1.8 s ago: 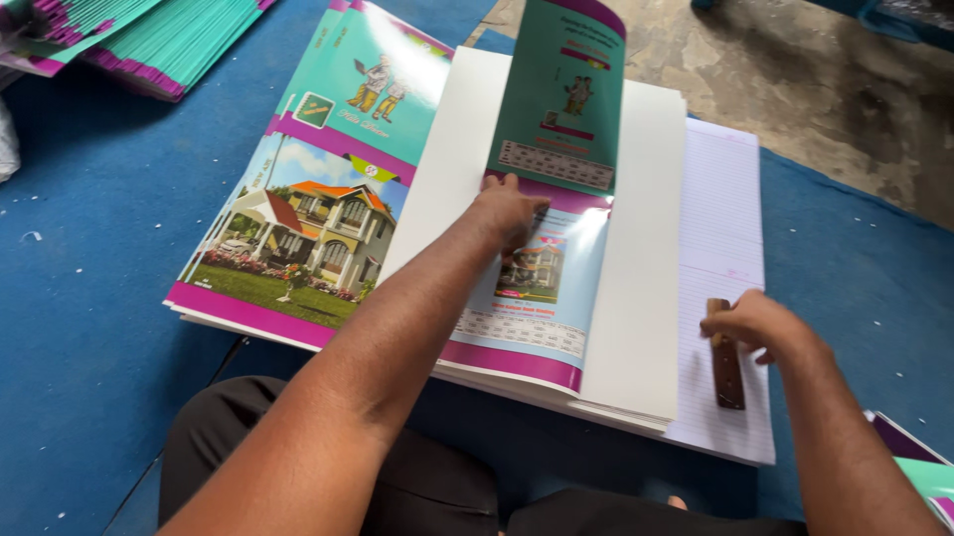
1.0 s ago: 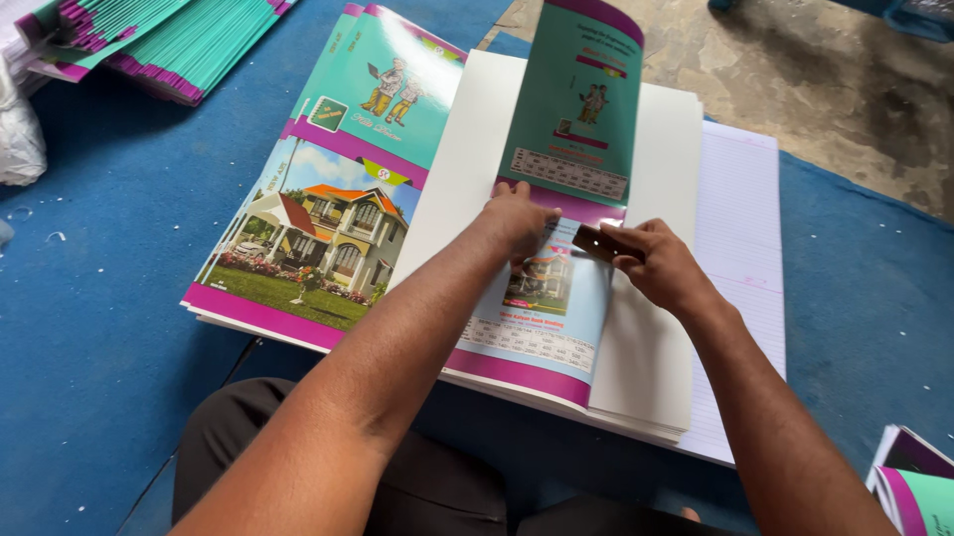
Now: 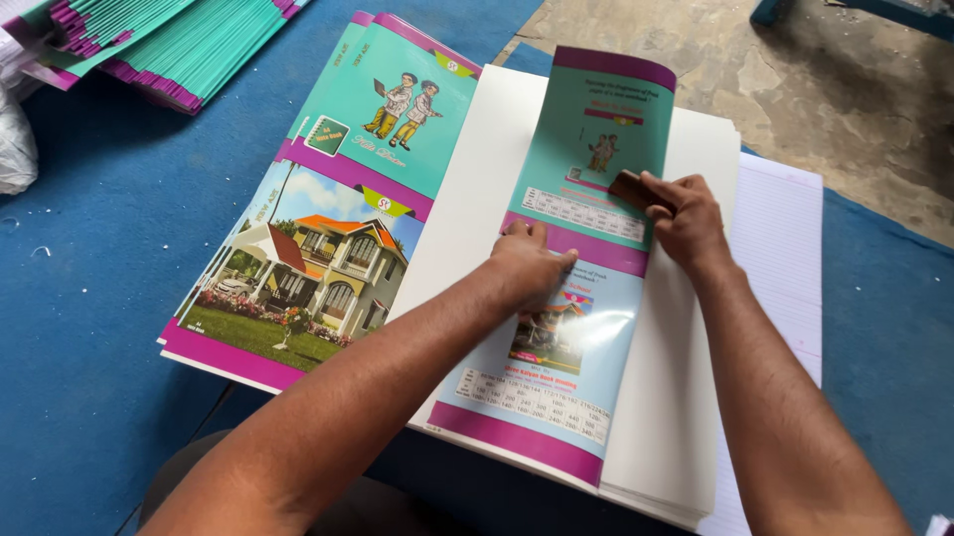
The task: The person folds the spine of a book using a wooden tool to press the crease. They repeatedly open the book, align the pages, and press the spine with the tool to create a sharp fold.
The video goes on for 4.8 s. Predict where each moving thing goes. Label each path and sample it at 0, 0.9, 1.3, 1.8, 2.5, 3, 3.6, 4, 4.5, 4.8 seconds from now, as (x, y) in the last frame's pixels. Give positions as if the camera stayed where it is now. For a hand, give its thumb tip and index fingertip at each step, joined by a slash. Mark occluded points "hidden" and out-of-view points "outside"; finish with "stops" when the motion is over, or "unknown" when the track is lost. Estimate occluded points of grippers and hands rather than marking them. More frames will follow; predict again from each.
wooden creasing tool: (644, 195) (675, 113) (664, 131) (655, 209) (656, 271) (663, 374) (667, 499) outside outside outside
left hand: (520, 320)/(574, 253) (537, 297)/(569, 250) (524, 313)/(571, 252) (528, 302)/(577, 254) (527, 317)/(581, 250) (571, 268)/(574, 241) (581, 257)/(532, 225) (567, 277)/(573, 240) (523, 297)/(566, 248) (570, 299)/(580, 255)
right hand: (650, 211)/(643, 175) (677, 137)/(684, 108) (672, 156)/(676, 124) (656, 221)/(656, 187) (652, 265)/(650, 230) (652, 334)/(633, 299) (638, 394)/(619, 363) (627, 453)/(596, 424) (634, 476)/(597, 446) (718, 409)/(713, 372)

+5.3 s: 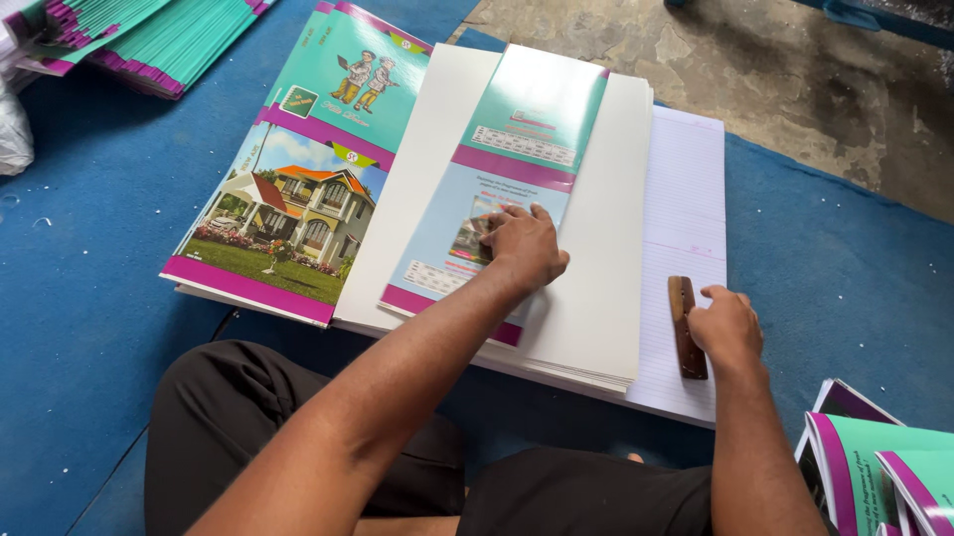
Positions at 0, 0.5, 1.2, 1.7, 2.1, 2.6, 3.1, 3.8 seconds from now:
wooden creasing tool: (687, 328) (658, 362) stops
printed notebook cover sheet: (510, 182) (479, 158) (358, 147) (332, 148) (338, 151) (333, 140) stops
printed notebook cover sheet: (599, 246) (599, 246) (599, 246) (599, 246) (599, 246) (499, 215) (539, 211) (561, 228)
left hand: (556, 255)/(531, 203) (495, 186)/(495, 178) (295, 116)/(290, 104) (253, 161)/(229, 127) (285, 196)/(237, 153) (368, 202)/(362, 177) (428, 212)/(418, 202) (451, 251)/(438, 237)
right hand: (698, 316)/(705, 290) (621, 294)/(646, 290) (626, 301)/(645, 295) (605, 296)/(641, 294) (600, 293)/(649, 283) (644, 269)/(663, 255) (675, 273)/(693, 255) (724, 246)/(727, 229)

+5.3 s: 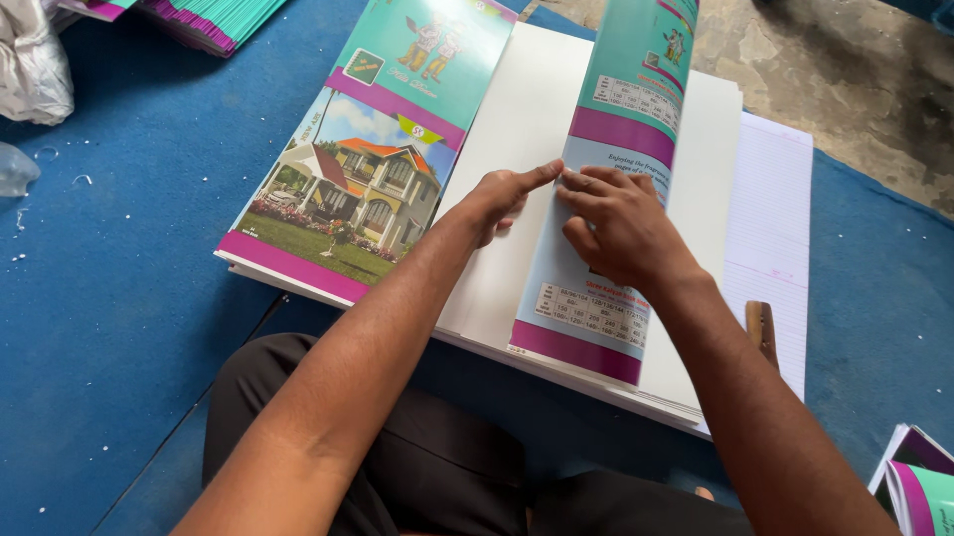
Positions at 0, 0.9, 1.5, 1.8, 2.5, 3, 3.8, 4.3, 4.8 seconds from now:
printed notebook cover sheet: (614, 173) (591, 172) (584, 186) (583, 185) (586, 190) stops
left hand: (561, 165)/(532, 194) (537, 175)/(507, 184) (516, 194)/(503, 187) (501, 187)/(501, 183) (506, 186)/(508, 182) (547, 213)/(550, 202) (574, 252)/(573, 184) stops
right hand: (579, 219)/(562, 192) (594, 176)/(638, 131) (572, 192)/(615, 146) (567, 194)/(611, 148) (565, 197)/(609, 153) (567, 197)/(607, 155) (585, 201)/(620, 164) (608, 207)/(629, 167) (752, 314)/(782, 297)

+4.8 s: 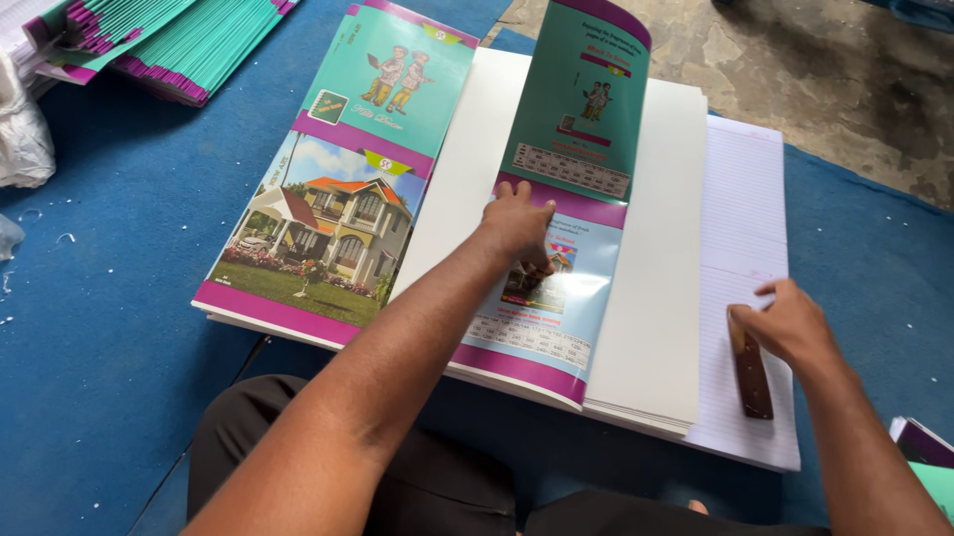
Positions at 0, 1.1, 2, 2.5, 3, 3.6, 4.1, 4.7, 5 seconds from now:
wooden creasing tool: (748, 362) (603, 256) (618, 131) (637, 86) (641, 76) (633, 125) (619, 176) (612, 281) (613, 322)
right hand: (734, 319)/(763, 298) (611, 271)/(597, 239) (632, 157)/(625, 126) (644, 111)/(648, 81) (647, 102)/(659, 78) (642, 155)/(642, 127) (627, 200)/(624, 172) (616, 294)/(600, 271) (616, 330)/(594, 307)

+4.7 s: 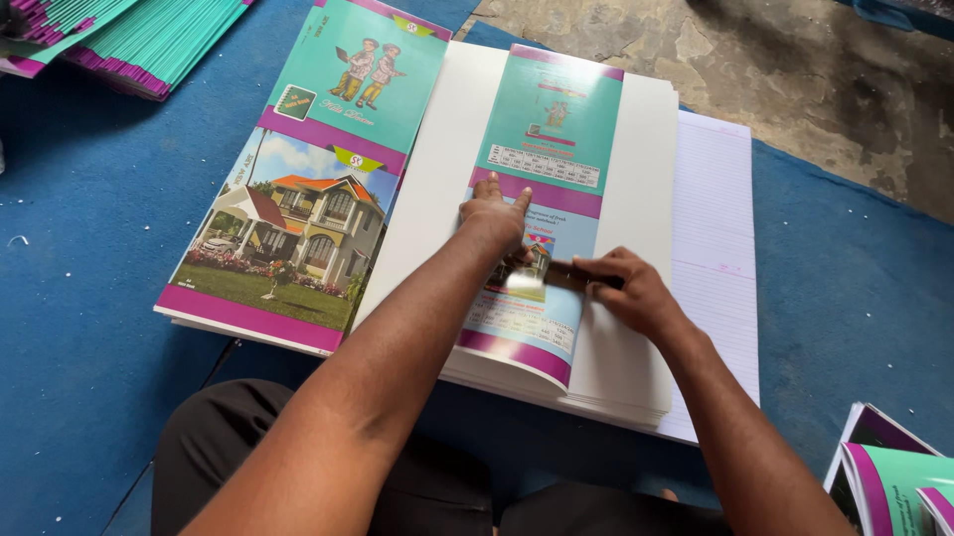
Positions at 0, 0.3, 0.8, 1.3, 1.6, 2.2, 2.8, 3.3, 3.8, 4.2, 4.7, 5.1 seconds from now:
wooden creasing tool: (581, 277) (581, 317) (577, 373) (571, 384) (666, 342) (697, 355) stops
printed notebook cover sheet: (537, 205) (535, 207) (530, 209) (521, 206) (518, 207) (508, 208) (437, 172) (337, 163) (317, 164) (321, 161) stops
printed notebook cover sheet: (635, 208) (635, 208) (635, 208) (635, 208) (635, 208) (635, 208) (635, 208) (635, 208) (635, 208) (635, 208) (538, 252) (557, 260)
left hand: (534, 269)/(529, 187) (532, 268)/(527, 188) (527, 262)/(522, 187) (531, 246)/(527, 219) (579, 280)/(549, 219) (550, 261)/(550, 259) (425, 149)/(409, 149) (283, 135)/(269, 129) (248, 163)/(227, 160) (259, 177)/(225, 152) (375, 212)/(367, 201) (431, 230)/(414, 235)
right hand: (589, 290)/(574, 267) (589, 325)/(568, 302) (585, 372)/(559, 351) (585, 379)/(556, 357) (655, 323)/(652, 293) (678, 305)/(697, 288) (639, 320)/(654, 296) (641, 318)/(657, 294) (612, 306)/(650, 306) (615, 307)/(662, 299) (668, 300)/(688, 284) (692, 316)/(707, 291)

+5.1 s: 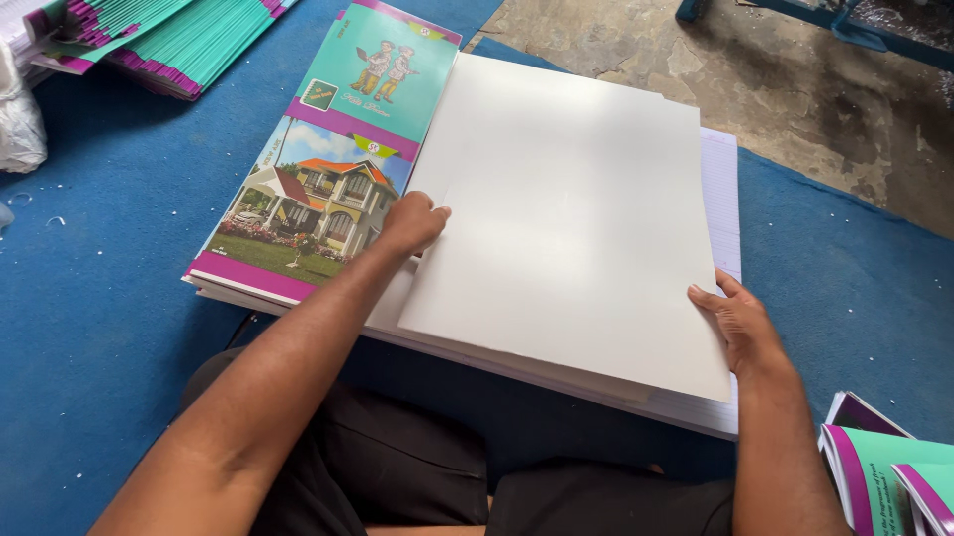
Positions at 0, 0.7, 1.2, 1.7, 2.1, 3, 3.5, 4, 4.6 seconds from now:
printed notebook cover sheet: (566, 220) (573, 232) (582, 223) (569, 217) (546, 177) (522, 170) (514, 181) stops
left hand: (445, 212)/(429, 218) (449, 230)/(445, 219) (448, 230)/(452, 226) (466, 227)/(474, 208) (499, 182)/(481, 212) (486, 191)/(454, 187) (474, 199)/(450, 188) (452, 194)/(449, 190) (473, 185)/(476, 184)
right hand: (691, 291)/(705, 271) (705, 294)/(712, 285) (713, 231)/(713, 223) (604, 228)/(587, 199) (524, 226)/(512, 197) (534, 180)/(564, 140) (519, 195)/(550, 154) (513, 198)/(545, 158) (515, 201)/(547, 160)

